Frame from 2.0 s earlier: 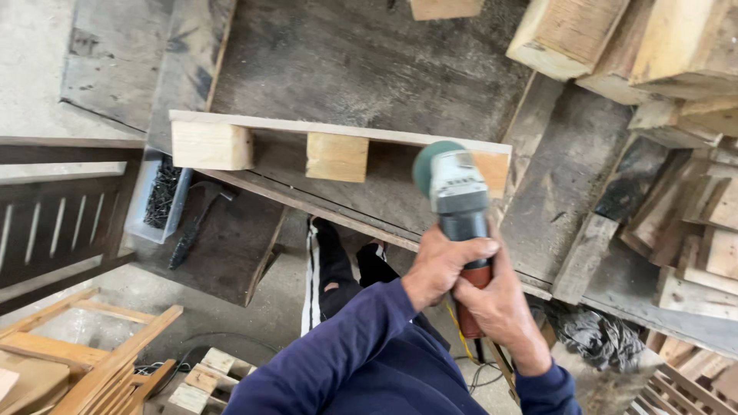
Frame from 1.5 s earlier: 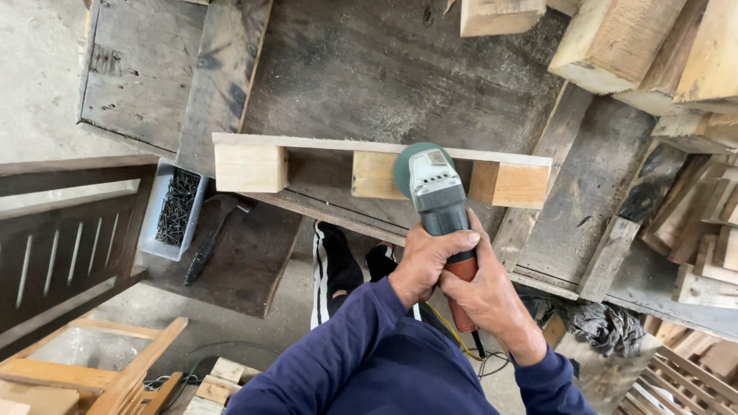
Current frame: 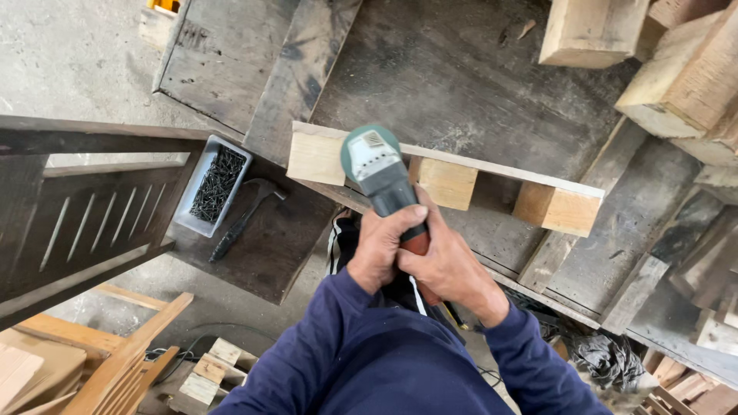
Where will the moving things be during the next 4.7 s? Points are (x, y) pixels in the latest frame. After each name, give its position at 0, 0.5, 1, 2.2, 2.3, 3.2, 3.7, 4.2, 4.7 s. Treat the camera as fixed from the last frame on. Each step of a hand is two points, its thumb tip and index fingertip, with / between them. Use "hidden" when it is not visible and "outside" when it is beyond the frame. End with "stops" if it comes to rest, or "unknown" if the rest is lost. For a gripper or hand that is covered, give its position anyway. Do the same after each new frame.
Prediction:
angle grinder with green disc: (394, 201) (408, 205) (473, 216) (483, 262) (479, 266) (460, 228) (444, 244) (446, 223) (486, 243)
left hand: (419, 210)/(419, 202) (429, 214)/(430, 206) (499, 232)/(495, 222) (505, 279)/(497, 264) (502, 279)/(494, 264) (485, 258)/(481, 251) (470, 252)/(467, 240) (472, 257)/(469, 248) (503, 260)/(499, 251)
right hand: (402, 256)/(424, 184) (412, 260)/(434, 185) (475, 272)/(501, 206) (472, 306)/(508, 253) (467, 305)/(506, 252) (453, 287)/(488, 233) (438, 287)/(475, 224) (441, 289)/(475, 230) (469, 288)/(514, 232)

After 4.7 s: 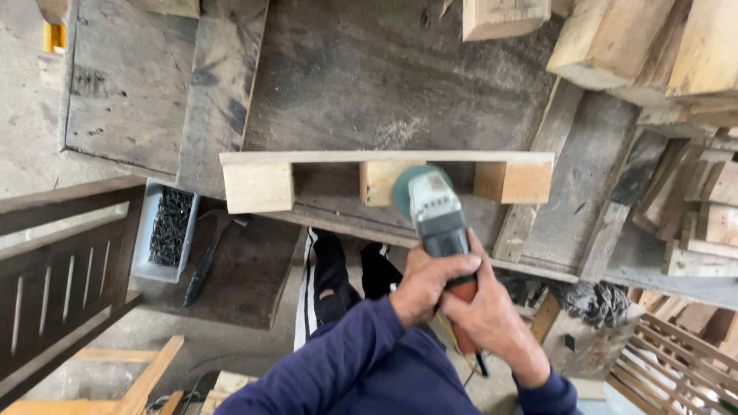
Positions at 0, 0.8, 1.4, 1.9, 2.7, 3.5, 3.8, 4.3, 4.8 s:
angle grinder with green disc: (445, 241) (454, 223) (442, 239) (414, 252) (428, 273) (429, 276) (447, 286) (450, 267) (455, 229)
left hand: (465, 257)/(460, 245) (474, 246)/(470, 234) (469, 253)/(464, 241) (456, 264)/(452, 253) (454, 291)/(445, 269) (460, 296)/(448, 270) (477, 296)/(466, 273) (481, 275)/(470, 257) (484, 262)/(479, 255)
right hand: (437, 291)/(471, 223) (455, 282)/(481, 212) (448, 296)/(467, 220) (425, 311)/(445, 235) (428, 327)/(451, 254) (426, 330)/(452, 262) (443, 333)/(474, 265) (453, 316)/(478, 248) (458, 293)/(482, 227)

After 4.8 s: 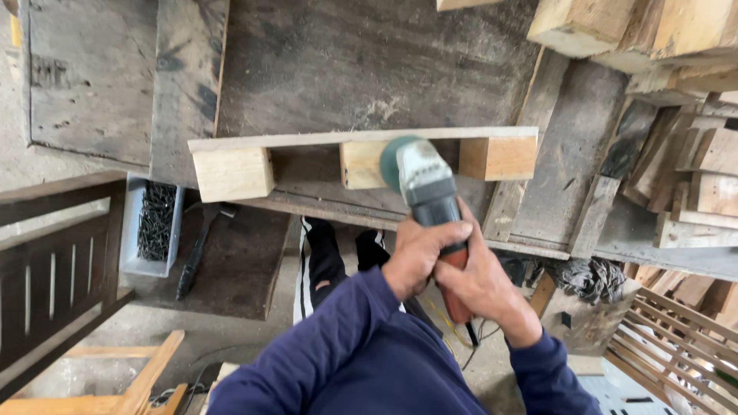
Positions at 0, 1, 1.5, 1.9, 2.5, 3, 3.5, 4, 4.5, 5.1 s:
angle grinder with green disc: (436, 211) (433, 207) (383, 204) (440, 200) (328, 202) (370, 200) (449, 197) (457, 238) (397, 253) (459, 265)
left hand: (465, 243)/(461, 236) (464, 237)/(460, 232) (418, 220)/(419, 208) (469, 217)/(466, 203) (364, 209)/(367, 194) (395, 209)/(396, 196) (478, 214)/(472, 201) (484, 256)/(476, 240) (424, 267)/(417, 248) (477, 281)/(464, 259)
right hand: (439, 276)/(463, 208) (437, 274)/(459, 205) (403, 262)/(416, 184) (446, 258)/(467, 184) (352, 262)/(362, 178) (381, 257)/(393, 176) (454, 253)/(477, 183) (451, 293)/(478, 223) (403, 308)/(422, 234) (449, 311)/(478, 251)

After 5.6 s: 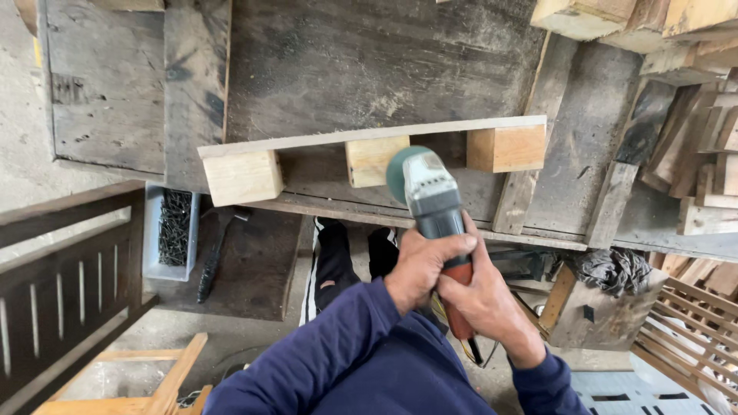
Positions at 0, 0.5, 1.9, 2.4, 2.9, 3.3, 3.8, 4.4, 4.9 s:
angle grinder with green disc: (441, 221) (451, 248) (543, 190) (561, 194) (573, 193) (578, 183) (580, 192) (579, 190) (568, 196)
left hand: (466, 253)/(459, 239) (483, 262)/(472, 243) (568, 215)/(557, 204) (595, 209)/(580, 197) (607, 214)/(594, 204) (608, 208)/(594, 198) (612, 211)/(599, 203) (612, 216)/(599, 208) (603, 217)/(588, 206)
right hand: (441, 283)/(467, 217) (449, 298)/(478, 235) (549, 245)/(568, 184) (562, 243)/(585, 188) (575, 240)/(598, 187) (580, 240)/(600, 186) (584, 241)/(602, 186) (584, 247)/(601, 193) (577, 247)/(594, 189)

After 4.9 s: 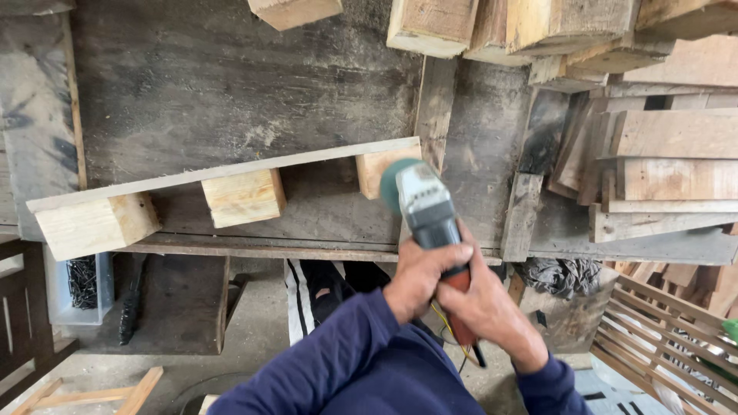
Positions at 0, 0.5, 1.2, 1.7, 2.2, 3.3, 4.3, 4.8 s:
angle grinder with green disc: (436, 232) (422, 250) (416, 259) (419, 255) (436, 268) (466, 253) (430, 245) (435, 214)
left hand: (467, 253)/(461, 239) (448, 252)/(441, 234) (440, 262)/(435, 247) (446, 282)/(442, 270) (465, 286)/(457, 268) (483, 278)/(476, 261) (457, 246)/(450, 232) (463, 247)/(458, 234)
right hand: (441, 288)/(466, 220) (427, 294)/(447, 225) (420, 306)/(439, 233) (424, 318)/(445, 249) (439, 319)/(460, 250) (458, 308)/(486, 246) (435, 287)/(457, 219) (439, 281)/(463, 215)

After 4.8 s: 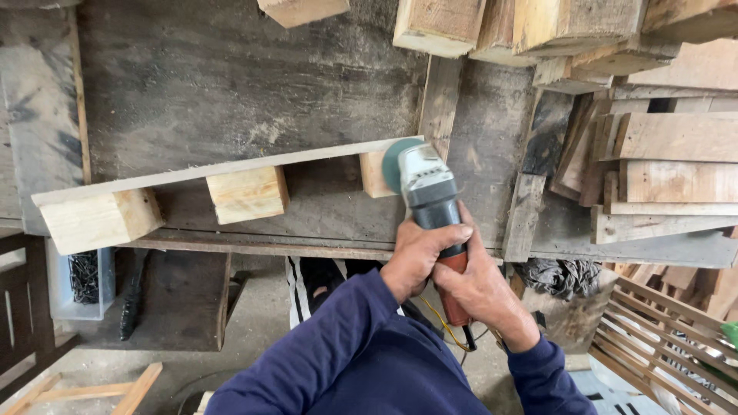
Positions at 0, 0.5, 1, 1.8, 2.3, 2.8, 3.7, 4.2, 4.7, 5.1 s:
angle grinder with green disc: (437, 213) (449, 234) (445, 227) (448, 254) (474, 271) (436, 262) (407, 267) (404, 255) (383, 255) (365, 259)
wooden plank with three blocks: (246, 182) (246, 182) (246, 182) (246, 182) (246, 182) (246, 182) (211, 163) (42, 115) (248, 166) (240, 147)
left hand: (465, 247)/(460, 234) (476, 242)/(471, 231) (476, 245)/(471, 233) (474, 275)/(463, 255) (497, 307)/(483, 268) (294, 234)/(256, 181) (223, 206)/(206, 120) (27, 188)/(16, 123) (238, 222)/(218, 208) (259, 184)/(210, 119)
right hand: (440, 280)/(465, 215) (447, 276)/(476, 213) (448, 282)/(472, 216) (441, 308)/(472, 241) (452, 304)/(474, 264) (417, 282)/(429, 254) (384, 288)/(398, 258) (387, 282)/(395, 253) (361, 284)/(370, 252) (346, 282)/(355, 256)

